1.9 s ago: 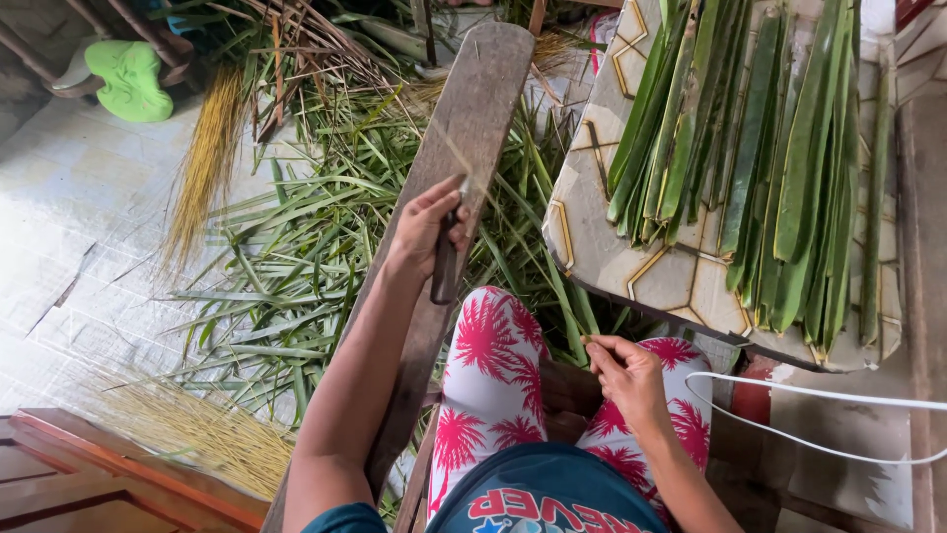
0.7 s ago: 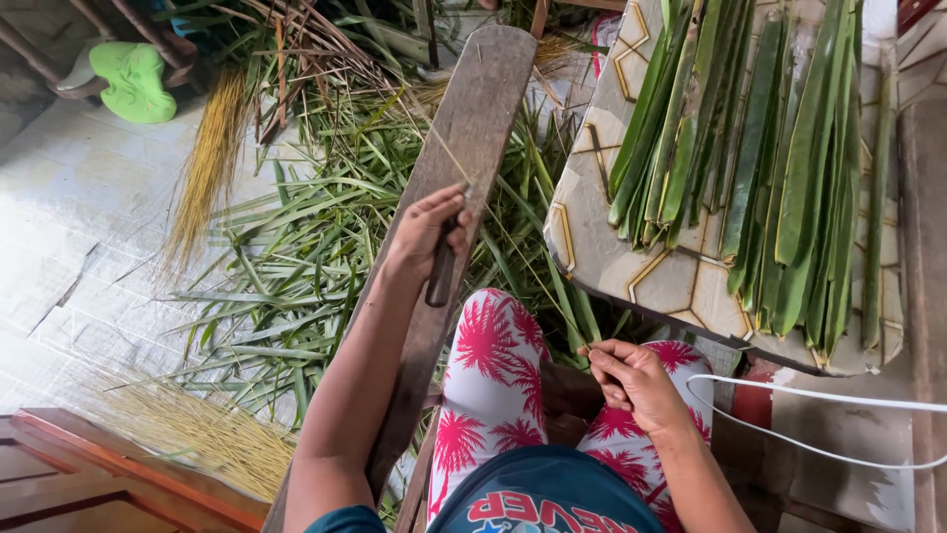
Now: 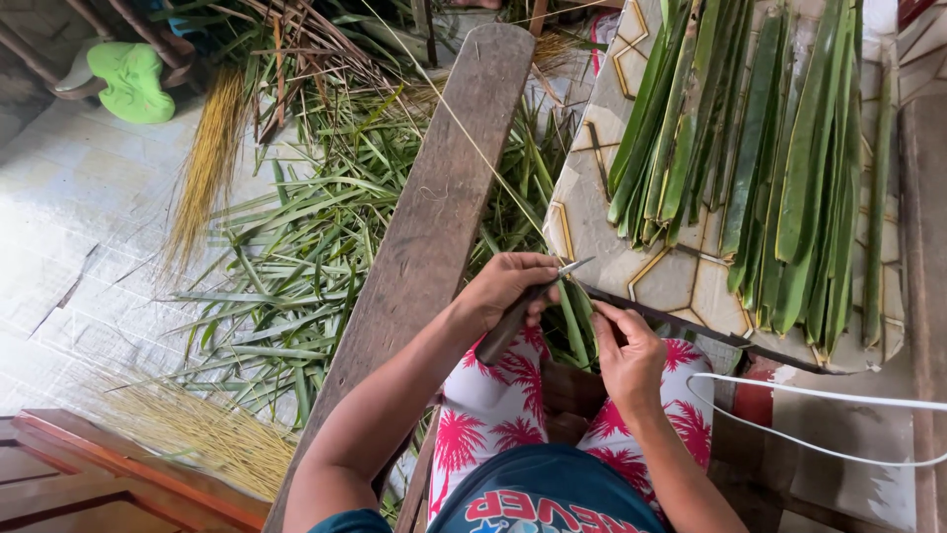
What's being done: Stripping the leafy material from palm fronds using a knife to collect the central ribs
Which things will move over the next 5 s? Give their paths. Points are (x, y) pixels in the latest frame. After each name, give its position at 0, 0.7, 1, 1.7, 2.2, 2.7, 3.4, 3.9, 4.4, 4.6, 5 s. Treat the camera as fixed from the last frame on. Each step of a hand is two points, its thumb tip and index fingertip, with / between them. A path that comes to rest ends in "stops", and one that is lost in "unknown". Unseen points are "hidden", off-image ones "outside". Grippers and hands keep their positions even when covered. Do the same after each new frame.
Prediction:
small knife with dark wooden handle: (522, 305) (484, 269) (444, 249) (512, 302) (476, 264) (466, 258) (503, 298) (503, 294) (500, 292) (483, 280) (463, 266)
thin yellow-green palm rib: (479, 152) (476, 161) (460, 183) (492, 149) (475, 167) (461, 173) (494, 147) (491, 148) (496, 150) (487, 155) (472, 167)
left hand: (558, 273)/(564, 265) (508, 230)/(514, 223) (454, 200)/(466, 193) (545, 267)/(553, 259) (492, 220)/(496, 210) (475, 212)/(477, 201) (535, 265)/(544, 256) (535, 264)/(543, 256) (530, 262)/(538, 255) (511, 246)/(520, 239) (489, 232)/(496, 227)
right hand: (592, 314)/(591, 301) (589, 339)/(586, 328) (602, 364)/(604, 346) (585, 318)/(581, 305) (577, 341)/(565, 335) (579, 361)/(569, 351) (571, 318)/(565, 309) (571, 317)/(570, 306) (567, 327)/(565, 316) (561, 335)/(560, 323) (567, 368)/(569, 346)

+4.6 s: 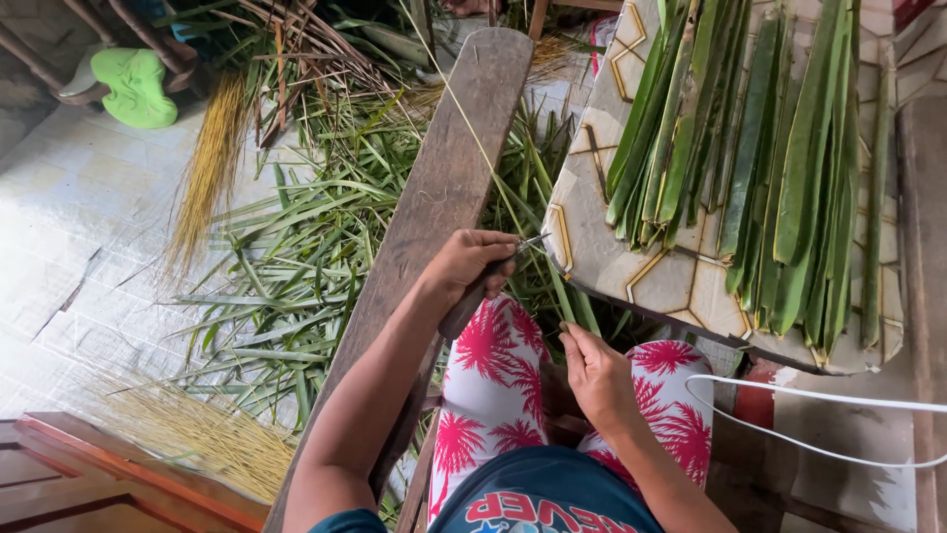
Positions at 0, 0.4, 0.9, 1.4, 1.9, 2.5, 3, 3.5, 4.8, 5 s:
small knife with dark wooden handle: (484, 281) (464, 268) (462, 270) (501, 299) (486, 285) (466, 270) (446, 259) (508, 302) (448, 260) (493, 292)
thin yellow-green palm rib: (487, 157) (472, 170) (480, 172) (522, 177) (513, 187) (496, 202) (491, 218) (501, 149) (492, 182) (514, 160)
left hand: (511, 248)/(520, 241) (489, 233)/(496, 228) (486, 235)/(498, 226) (538, 268)/(550, 257) (516, 249)/(527, 239) (494, 235)/(503, 224) (467, 215)/(473, 198) (543, 271)/(554, 262) (466, 215)/(480, 199) (527, 262)/(543, 254)
right hand: (561, 336)/(560, 323) (567, 369)/(569, 347) (583, 371)/(571, 357) (578, 313)/(561, 314) (569, 328)/(554, 328) (574, 371)/(557, 370) (594, 393)/(576, 390) (583, 325)/(573, 316) (606, 389)/(602, 367) (597, 348)/(601, 326)

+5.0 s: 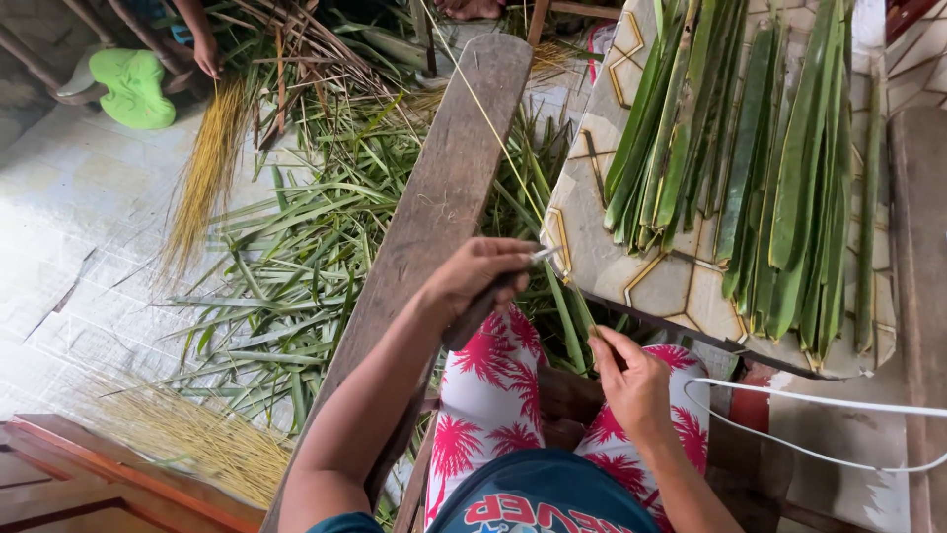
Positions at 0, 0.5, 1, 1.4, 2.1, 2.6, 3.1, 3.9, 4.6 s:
small knife with dark wooden handle: (491, 293) (499, 304) (464, 271) (460, 269) (474, 278) (513, 310) (518, 317) (488, 291) (506, 313)
thin yellow-green palm rib: (512, 163) (505, 160) (483, 178) (500, 175) (501, 204) (520, 181) (525, 156) (503, 170) (497, 156)
left hand: (525, 263)/(540, 256) (537, 269)/(548, 260) (488, 230)/(499, 219) (484, 220)/(500, 208) (493, 230)/(501, 218) (542, 279)/(555, 274) (553, 289)/(564, 279) (513, 251)/(523, 242) (543, 283)/(552, 278)
right hand: (593, 349)/(597, 327) (584, 338)/(585, 322) (579, 376)/(580, 351) (591, 363)/(574, 356) (583, 351)/(567, 353) (584, 328)/(568, 329) (584, 308)/(570, 307) (563, 328)/(551, 324) (571, 306)/(559, 301)

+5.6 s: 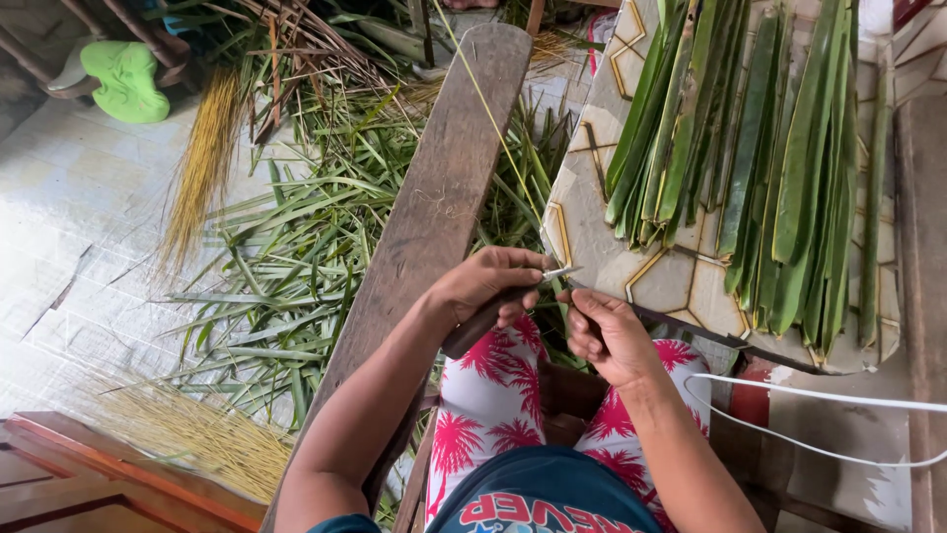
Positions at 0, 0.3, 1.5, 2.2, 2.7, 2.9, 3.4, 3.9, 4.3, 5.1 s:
small knife with dark wooden handle: (502, 303) (501, 303) (482, 291) (458, 266) (490, 299) (496, 301) (457, 270) (453, 254) (480, 271) (514, 297)
thin yellow-green palm rib: (505, 148) (499, 149) (499, 152) (470, 167) (503, 144) (503, 146) (477, 163) (520, 165) (499, 170) (509, 165)
left hand: (540, 276)/(551, 266) (541, 275)/(550, 270) (516, 256)/(526, 247) (480, 227)/(490, 213) (527, 266)/(542, 256) (537, 270)/(549, 259) (485, 228)/(494, 216) (457, 217)/(459, 198) (493, 244)/(484, 209) (550, 270)/(549, 271)
right hand: (578, 294)/(559, 293) (569, 292)/(555, 294) (571, 300)/(558, 300) (555, 322)/(543, 324) (572, 288)/(555, 290) (571, 288)/(553, 291) (563, 326)/(546, 331) (588, 334)/(571, 335) (572, 332)/(564, 331) (559, 326)/(551, 324)

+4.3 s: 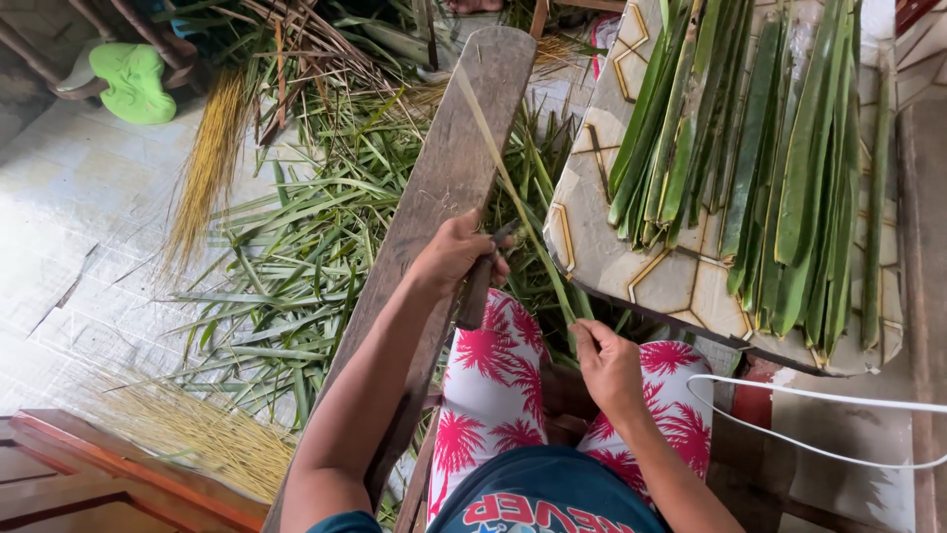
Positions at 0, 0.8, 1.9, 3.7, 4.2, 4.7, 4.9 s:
small knife with dark wooden handle: (482, 271) (516, 298) (548, 270) (515, 253) (508, 254) (504, 281) (504, 279)
thin yellow-green palm rib: (503, 172) (513, 166) (732, 180) hidden hidden (710, 518) (645, 456)
left hand: (496, 244)/(488, 210) (553, 271)/(551, 272) (554, 274)/(564, 258) (522, 251)/(526, 232) (506, 248)/(517, 232) (511, 243)/(526, 236) (514, 239)/(521, 242)

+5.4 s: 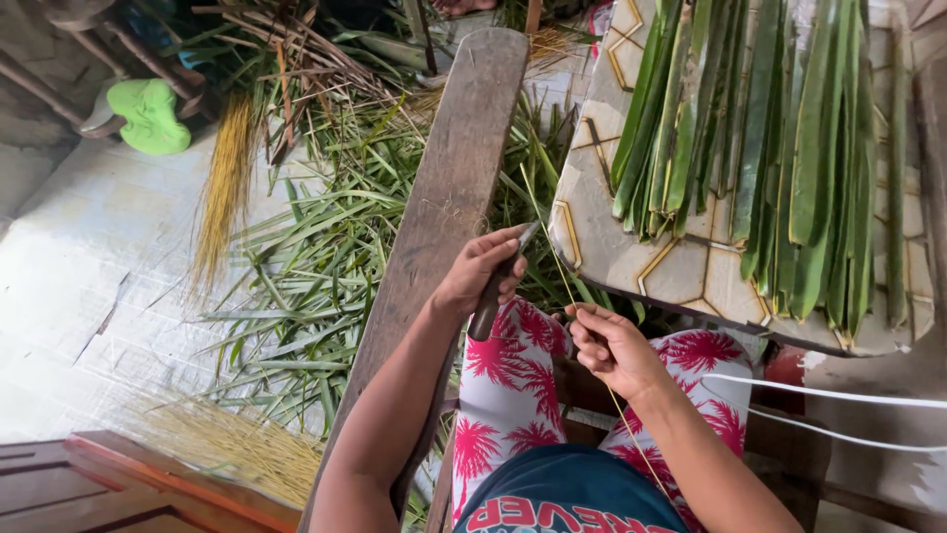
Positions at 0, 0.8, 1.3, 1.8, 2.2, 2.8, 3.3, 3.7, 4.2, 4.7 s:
small knife with dark wooden handle: (500, 278) (505, 284) (492, 282) (467, 235) (514, 278) (495, 257) (490, 254) (516, 278) (511, 280) (479, 259)
thin yellow-green palm rib: (599, 370) (613, 364) (605, 360) (610, 361) (620, 334) (607, 335) (625, 354) (631, 357) (620, 358) (624, 365)
left hand: (514, 243)/(527, 227) (521, 255)/(531, 238) (510, 246)/(517, 232) (476, 189)/(482, 173) (541, 242)/(548, 231) (517, 221)/(523, 211) (504, 212)/(513, 206) (548, 244)/(563, 234) (543, 247)/(552, 234) (497, 216)/(502, 205)
right hand: (580, 315)/(568, 310) (575, 309)/(563, 307) (581, 318)/(568, 314) (597, 337)/(584, 331) (600, 295)/(589, 291) (593, 316)/(582, 310) (618, 351)/(602, 344) (615, 328)/(600, 321) (597, 318)/(584, 312) (605, 334)/(591, 329)

